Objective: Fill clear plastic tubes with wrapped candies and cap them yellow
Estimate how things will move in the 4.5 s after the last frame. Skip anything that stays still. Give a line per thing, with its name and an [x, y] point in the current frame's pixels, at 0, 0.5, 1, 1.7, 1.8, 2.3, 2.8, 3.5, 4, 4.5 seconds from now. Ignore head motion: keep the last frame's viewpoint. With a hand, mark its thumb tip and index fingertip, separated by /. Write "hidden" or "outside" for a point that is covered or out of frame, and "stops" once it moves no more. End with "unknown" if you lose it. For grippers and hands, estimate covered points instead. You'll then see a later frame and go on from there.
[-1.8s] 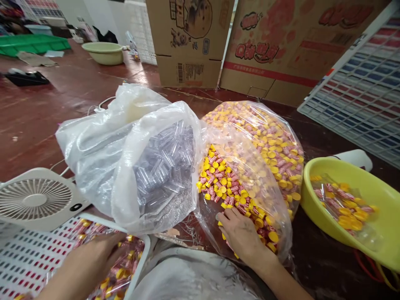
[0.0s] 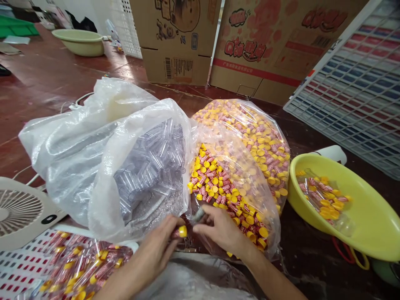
yellow-capped pink candy piece: [181, 232] [163, 203] [158, 223] [132, 265] hidden hidden hidden hidden hidden hidden
yellow-capped pink candy piece: hidden hidden [199, 223] [152, 259] hidden hidden hidden hidden hidden hidden
yellow-capped pink candy piece: hidden hidden hidden hidden hidden hidden [213, 208] [190, 197] [177, 191] [166, 219]
left hand: [175, 234]/[183, 228] [155, 200]/[164, 195] [180, 224]/[180, 218] [150, 264]/[155, 253] unknown
right hand: [196, 223]/[201, 224] [208, 198]/[205, 201] [203, 217]/[207, 221] [191, 228]/[200, 232] [210, 206]/[211, 210] [211, 198]/[210, 194] [217, 209]/[219, 210] [183, 250]/[192, 222] [202, 206]/[200, 205] [213, 207]/[212, 215]

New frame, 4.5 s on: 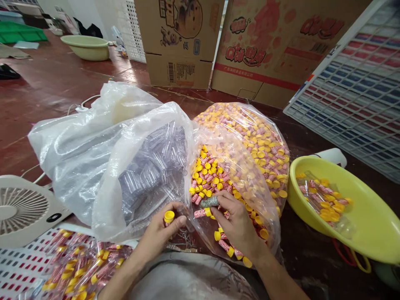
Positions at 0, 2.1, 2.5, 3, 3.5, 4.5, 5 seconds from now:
yellow-capped pink candy piece: hidden hidden hidden hidden [203, 229] [170, 218] [154, 213]
left hand: [188, 215]/[188, 212] [150, 228]/[156, 222] [168, 196]/[173, 193] [180, 229]/[183, 220] [203, 237]/[204, 234] [179, 179]/[187, 180] [176, 210]/[172, 206]
right hand: [215, 207]/[214, 215] [239, 190]/[245, 192] [342, 185]/[346, 188] [204, 212]/[203, 213] [202, 215]/[200, 213] [205, 193]/[200, 193] [199, 198]/[196, 195]

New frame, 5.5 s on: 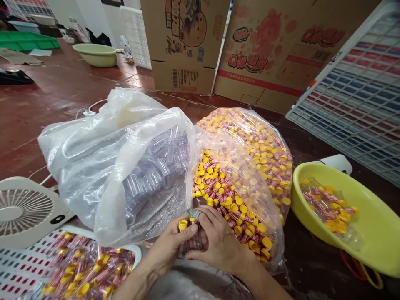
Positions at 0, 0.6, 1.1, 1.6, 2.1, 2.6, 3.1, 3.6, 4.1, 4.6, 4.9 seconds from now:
yellow-capped pink candy piece: [182, 225] [178, 203] [172, 225] [158, 244] hidden hidden hidden hidden hidden hidden hidden
yellow-capped pink candy piece: [193, 222] [188, 222] [184, 222] [168, 235] hidden hidden hidden hidden hidden hidden hidden
yellow-capped pink candy piece: hidden hidden [196, 219] [178, 239] hidden hidden hidden hidden hidden hidden hidden
yellow-capped pink candy piece: hidden hidden hidden hidden hidden [214, 221] [202, 208] [189, 230] [170, 205] [168, 220] [170, 231]
left hand: [202, 227]/[200, 228] [172, 201]/[180, 201] [196, 230]/[192, 229] [180, 250]/[181, 244] [122, 262]/[127, 260] [153, 180]/[154, 178] [160, 184]/[161, 180] [190, 220]/[189, 225] [169, 207]/[179, 201] [182, 221]/[182, 220] [185, 231]/[186, 229]
right hand: [181, 256]/[192, 225] [200, 191]/[198, 195] [202, 210]/[207, 224] [175, 280]/[182, 233] [220, 224]/[215, 226] [217, 224]/[219, 227] [205, 207]/[210, 206] [178, 261]/[185, 219] [210, 209]/[208, 203] [213, 208]/[208, 206] [206, 215]/[203, 213]

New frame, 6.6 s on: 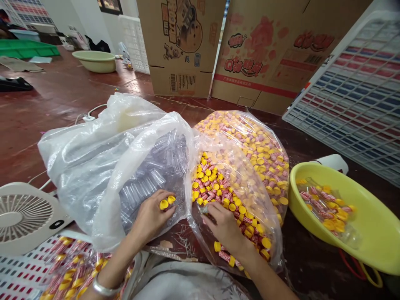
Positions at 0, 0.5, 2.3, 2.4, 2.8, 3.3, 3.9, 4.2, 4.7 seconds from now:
yellow-capped pink candy piece: [164, 204] [169, 271] hidden hidden hidden hidden hidden hidden hidden
yellow-capped pink candy piece: [171, 199] [183, 263] hidden hidden hidden hidden hidden hidden hidden
yellow-capped pink candy piece: hidden hidden hidden hidden hidden [202, 214] [183, 210] [175, 190] [179, 223]
left hand: [174, 204]/[175, 198] [188, 254]/[200, 248] unknown
right hand: [203, 214]/[202, 218] [204, 205]/[203, 208] [214, 227]/[213, 212] [209, 220]/[210, 205] [222, 212]/[219, 211] [208, 213]/[207, 211] [199, 230]/[204, 202] [218, 213]/[211, 213] [219, 205]/[218, 217]

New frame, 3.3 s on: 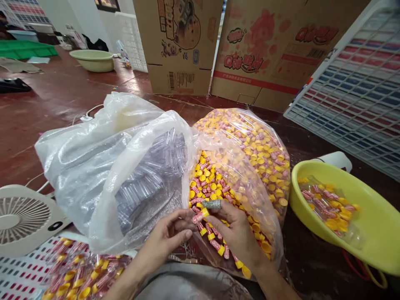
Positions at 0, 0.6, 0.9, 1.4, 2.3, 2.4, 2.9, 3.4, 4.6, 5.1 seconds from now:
yellow-capped pink candy piece: [201, 216] [182, 211] [174, 191] [178, 225] [181, 230] [172, 239] hidden hidden hidden hidden
yellow-capped pink candy piece: hidden hidden hidden [206, 216] [196, 231] [186, 239] hidden hidden hidden hidden
left hand: [196, 232]/[196, 218] [190, 214]/[190, 210] [169, 191]/[173, 182] [190, 225]/[193, 209] [200, 234]/[199, 235] [188, 250]/[190, 246] unknown
right hand: [207, 215]/[206, 213] [198, 232]/[203, 204] [218, 213]/[211, 214] [218, 207]/[217, 220] [180, 260]/[192, 232] [184, 277]/[192, 228] [206, 221]/[203, 220] [215, 220]/[216, 225] [203, 228]/[205, 210] [204, 227]/[202, 229]

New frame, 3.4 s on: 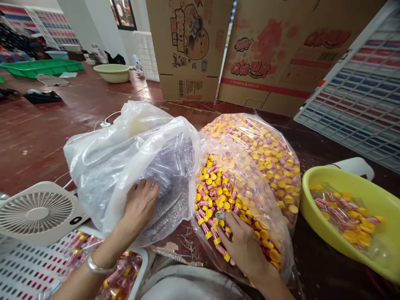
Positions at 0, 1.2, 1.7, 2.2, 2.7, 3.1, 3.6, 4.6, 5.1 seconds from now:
yellow-capped pink candy piece: hidden [177, 212] [172, 212] [192, 238] [187, 240] [166, 228] [161, 230] [184, 237] [163, 250]
yellow-capped pink candy piece: hidden hidden hidden [208, 232] [196, 239] [185, 233] [171, 225] [193, 233] [175, 245]
yellow-capped pink candy piece: hidden hidden hidden hidden hidden hidden hidden [205, 252] [186, 268]
clear plastic tube: hidden hidden hidden hidden hidden hidden [184, 232] [203, 237] [186, 249]
left hand: [150, 191]/[155, 188] [184, 214]/[185, 213] [184, 210]/[185, 205] [209, 243]/[209, 241] [208, 250]/[202, 244] [159, 225]/[163, 228] [182, 231]/[185, 229] [204, 236]/[207, 235] [189, 266]/[184, 269]
right hand: [221, 223]/[222, 228] [208, 230]/[211, 212] [210, 230]/[208, 231] [207, 234]/[213, 240] [188, 278]/[197, 233] [223, 238]/[223, 239] [217, 250]/[211, 238] [198, 270]/[200, 227] [205, 271]/[206, 220]

